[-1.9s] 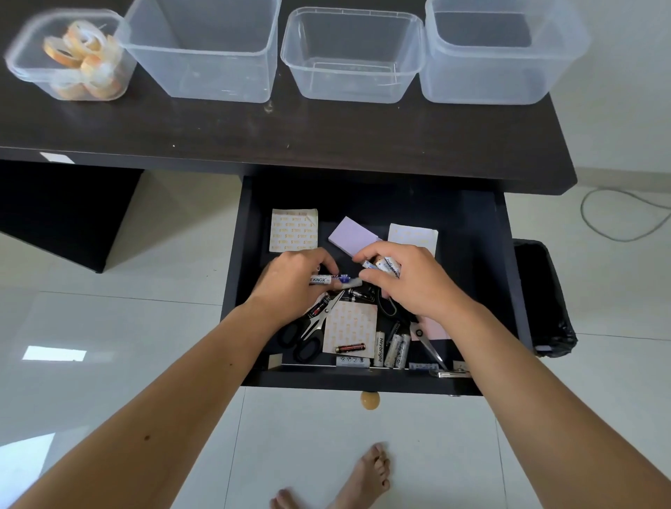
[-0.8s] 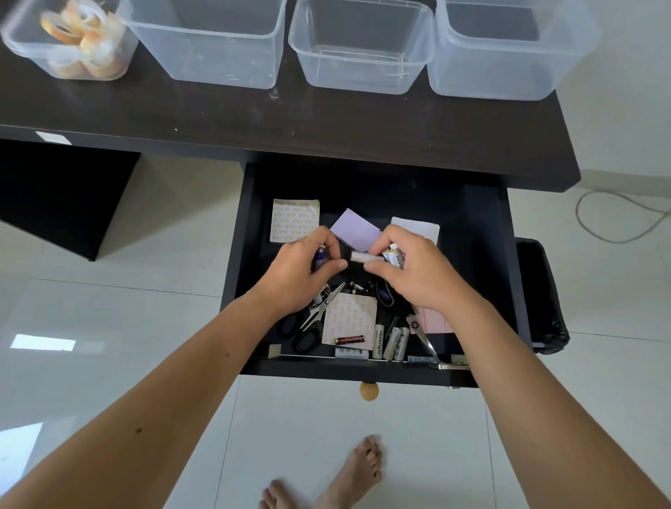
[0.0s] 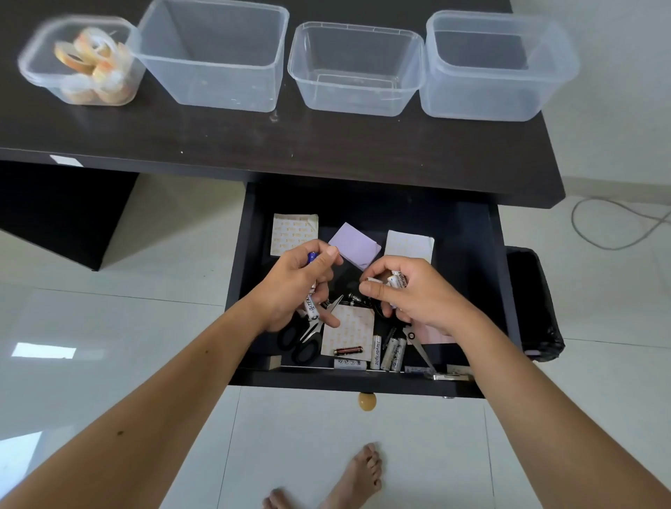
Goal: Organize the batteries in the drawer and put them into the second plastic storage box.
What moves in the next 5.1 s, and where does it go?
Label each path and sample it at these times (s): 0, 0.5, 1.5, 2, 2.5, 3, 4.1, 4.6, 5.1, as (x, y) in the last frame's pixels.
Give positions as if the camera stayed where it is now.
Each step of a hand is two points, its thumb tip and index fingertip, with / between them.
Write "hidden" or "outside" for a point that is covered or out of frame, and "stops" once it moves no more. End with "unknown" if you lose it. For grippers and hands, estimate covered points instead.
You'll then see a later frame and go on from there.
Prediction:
bunch of blue, black and white batteries: (311, 285) (317, 272) (348, 291) (357, 291) (336, 291) (330, 305) (333, 296) (333, 299) (325, 295)
bunch of mostly white batteries: (394, 281) (374, 291) (417, 270) (423, 285) (409, 331) (420, 313) (410, 326) (405, 325) (408, 311)
left hand: (340, 252)/(342, 267) (343, 269)/(340, 285) (371, 298)/(367, 284) (371, 300)/(369, 295) (341, 292)/(355, 288) (354, 316)/(348, 305) (343, 298)/(340, 303) (346, 296)/(364, 292) (352, 310)/(333, 295)
right hand: (359, 284)/(363, 280) (355, 302)/(356, 293) (392, 274)/(394, 268) (390, 297)/(400, 289) (391, 360)/(379, 338) (401, 334)/(418, 323) (390, 347)/(384, 328) (387, 346)/(391, 333) (391, 321)/(378, 311)

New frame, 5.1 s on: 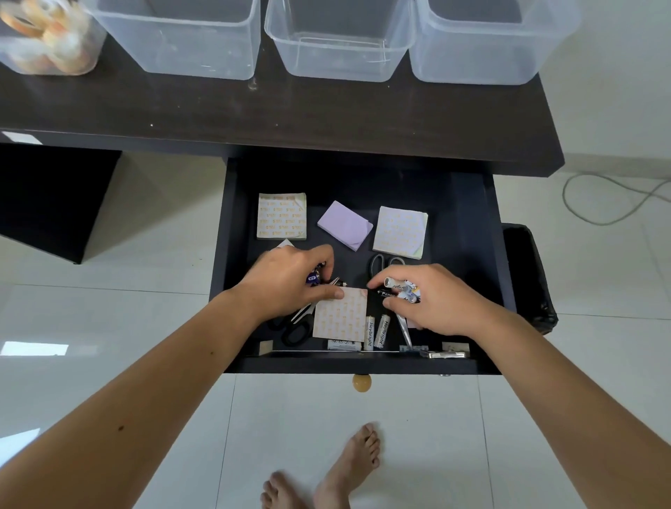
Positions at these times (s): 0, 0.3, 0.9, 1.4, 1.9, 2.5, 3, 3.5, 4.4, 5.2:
bunch of blue, black and white batteries: (316, 276) (321, 281) (320, 269) (325, 260) (321, 262) (378, 312) (369, 315) (337, 294) (314, 292) (334, 326)
bunch of mostly white batteries: (403, 290) (399, 291) (395, 302) (391, 315) (401, 289) (423, 260) (417, 262) (416, 318) (399, 327) (406, 298)
left hand: (344, 291)/(324, 276) (342, 287)/(344, 269) (342, 275)/(342, 269) (337, 266)/(338, 259) (346, 276)/(338, 267) (402, 346)/(385, 312) (383, 327)/(377, 314) (348, 305)/(345, 296) (338, 302)/(335, 295) (350, 345)/(365, 339)
right hand: (385, 301)/(372, 291) (384, 302)/(371, 295) (374, 327)/(378, 314) (376, 340)/(367, 319) (375, 306)/(387, 298) (388, 277)/(410, 267) (389, 274)/(389, 262) (407, 346)/(397, 332) (396, 339)/(397, 332) (388, 318)/(393, 309)

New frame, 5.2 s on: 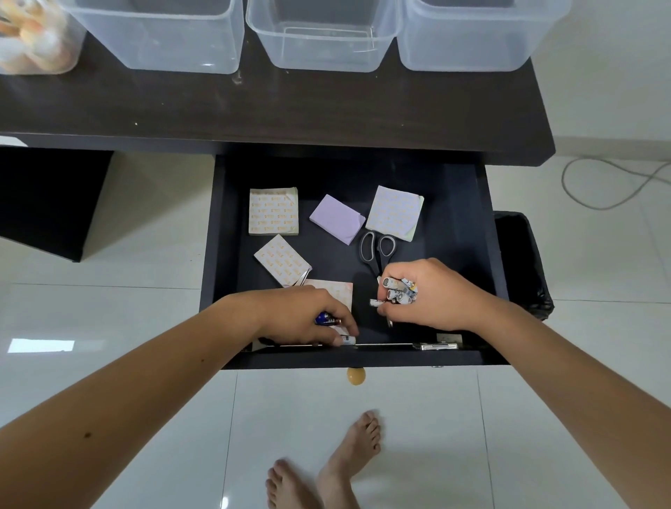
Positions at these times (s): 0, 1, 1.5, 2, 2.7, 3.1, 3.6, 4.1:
bunch of blue, black and white batteries: (328, 320) (331, 322) (314, 284) (270, 245) (243, 246) stops
bunch of mostly white batteries: (398, 291) (398, 293) (408, 265) (394, 264) (330, 279) (332, 280) (325, 277) (323, 274)
left hand: (344, 338)/(359, 332) (344, 339)/(351, 340) (333, 290)/(336, 290) (284, 226)/(295, 232) (260, 238)/(269, 236) stops
right hand: (381, 311)/(385, 303) (381, 312)/(385, 305) (381, 286)/(377, 272) (364, 285)/(371, 278) (302, 294)/(285, 279) (299, 303)/(318, 296) (294, 311)/(302, 282) (294, 299)/(302, 277)

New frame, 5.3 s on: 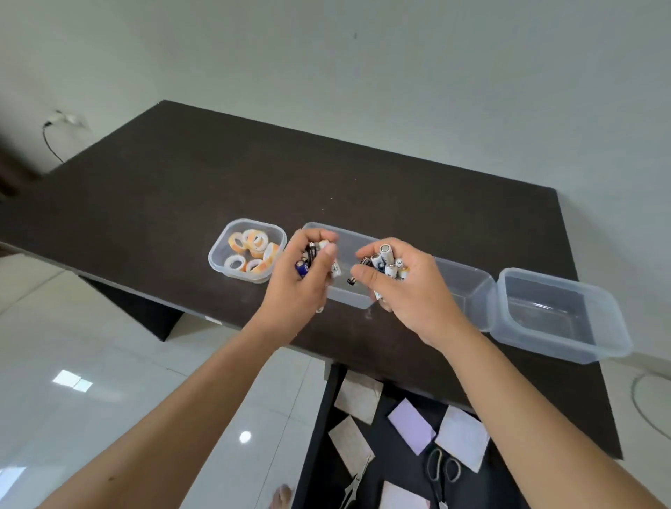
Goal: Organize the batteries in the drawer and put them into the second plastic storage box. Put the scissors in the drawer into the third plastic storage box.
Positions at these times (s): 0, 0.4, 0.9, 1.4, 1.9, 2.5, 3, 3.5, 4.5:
bunch of blue, black and white batteries: (316, 259) (329, 239) (332, 278) stops
bunch of mostly white batteries: (383, 264) (367, 243) (351, 284) stops
small black-handled scissors: (352, 489) (352, 489) (352, 489) (352, 489) (352, 489) (352, 489) (358, 494) (387, 472) (423, 329)
black and grey-handled scissors: (442, 482) (442, 482) (442, 482) (442, 482) (442, 482) (442, 482) (441, 490) (440, 477) (511, 396)
left hand: (332, 246)/(334, 242) (336, 233)/(343, 223) (338, 239)/(339, 222) (338, 263)/(344, 253) (382, 484)/(392, 464) (344, 484)/(375, 478) (359, 487)/(368, 477) (386, 465)/(391, 462) (455, 328)/(453, 322)
right hand: (354, 268)/(359, 260) (343, 239)/(347, 234) (345, 245)/(346, 234) (387, 280)/(388, 270) (437, 472)/(439, 459) (438, 503)/(451, 501) (436, 500)/(445, 502) (437, 496)/(447, 487) (520, 427)/(532, 402)

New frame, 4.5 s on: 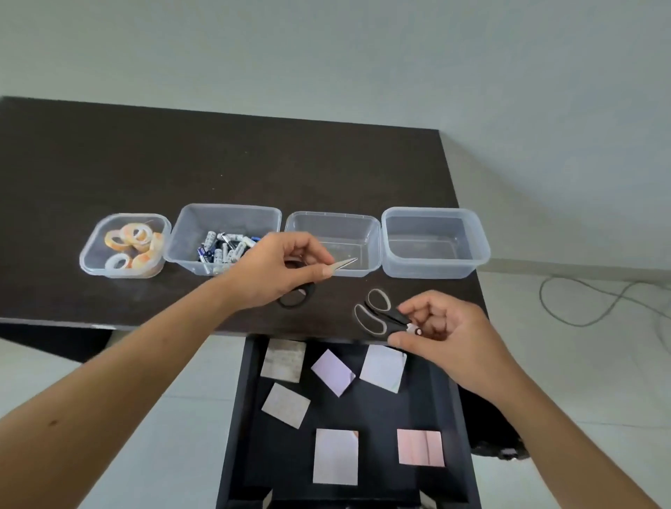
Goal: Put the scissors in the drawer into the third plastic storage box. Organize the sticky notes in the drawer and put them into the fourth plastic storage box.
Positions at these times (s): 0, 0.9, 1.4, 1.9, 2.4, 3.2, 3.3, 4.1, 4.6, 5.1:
small black-handled scissors: (311, 281) (322, 256) stops
black and grey-handled scissors: (391, 319) (345, 235) (325, 246) stops
pinkish patterned square sticky note pad: (337, 457) (337, 457) (337, 457) (337, 457) (336, 461) (337, 439) (330, 422) (281, 435) (248, 462) (247, 457)
white patterned square sticky note pad: (383, 367) (383, 367) (383, 367) (383, 367) (383, 365) (386, 379) (384, 380) (290, 429) (256, 458) (255, 452)
left hand: (330, 272)/(329, 267) (286, 224)/(292, 219) (319, 382)/(323, 364) (331, 474)/(341, 423) (324, 477)/(335, 437) (329, 439)/(335, 417) (324, 421)/(329, 391) (277, 455)/(274, 399) (244, 481)/(242, 428) (245, 477)/(242, 423)
right hand: (390, 342)/(399, 318) (344, 242)/(346, 226) (363, 269)/(363, 263) (392, 399)/(393, 386) (381, 386)/(395, 348) (390, 383)/(388, 365) (387, 384)/(386, 360) (303, 430)/(296, 403) (287, 376)/(301, 342) (292, 375)/(302, 349)

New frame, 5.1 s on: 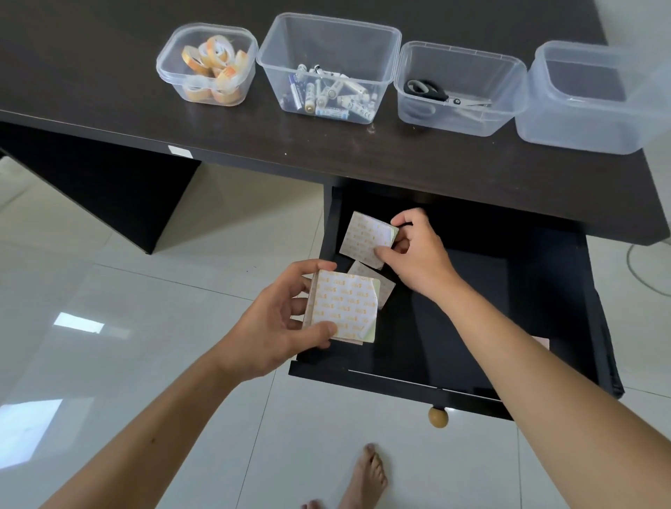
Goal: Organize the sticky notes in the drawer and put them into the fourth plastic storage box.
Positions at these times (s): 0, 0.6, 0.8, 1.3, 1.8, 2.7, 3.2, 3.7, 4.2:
pinkish patterned square sticky note pad: (335, 311) (331, 322) (334, 330) hidden hidden hidden hidden hidden hidden
white patterned square sticky note pad: (345, 306) (318, 298) (312, 301) hidden hidden hidden hidden hidden hidden
beige patterned square sticky note pad: (369, 239) (358, 294) (349, 293) (336, 307) (336, 308) (332, 319) (331, 323) (334, 323) (342, 326)
small patterned rectangular sticky note pad: (374, 281) (374, 282) (373, 283) (373, 283) (382, 280) (331, 289) (331, 291) (333, 290) (337, 315)
purple sticky note pad: (421, 253) (421, 253) (421, 253) (421, 253) (421, 253) (421, 253) (416, 257) (393, 242) (335, 289)
left hand: (331, 330)/(333, 273) (323, 327)/(317, 245) (326, 338)/(320, 246) (327, 351)/(325, 278) (326, 352)/(325, 278) (325, 338)/(313, 270) (328, 338)/(314, 274) (330, 336)/(317, 274) (330, 322)/(318, 265)
right hand: (377, 251)/(392, 224) (380, 295)/(370, 266) (370, 288)/(362, 261) (379, 292)/(385, 273) (388, 296)/(400, 282) (372, 286)/(367, 262) (417, 276)/(430, 255) (413, 248)/(408, 231) (354, 280)/(342, 262)

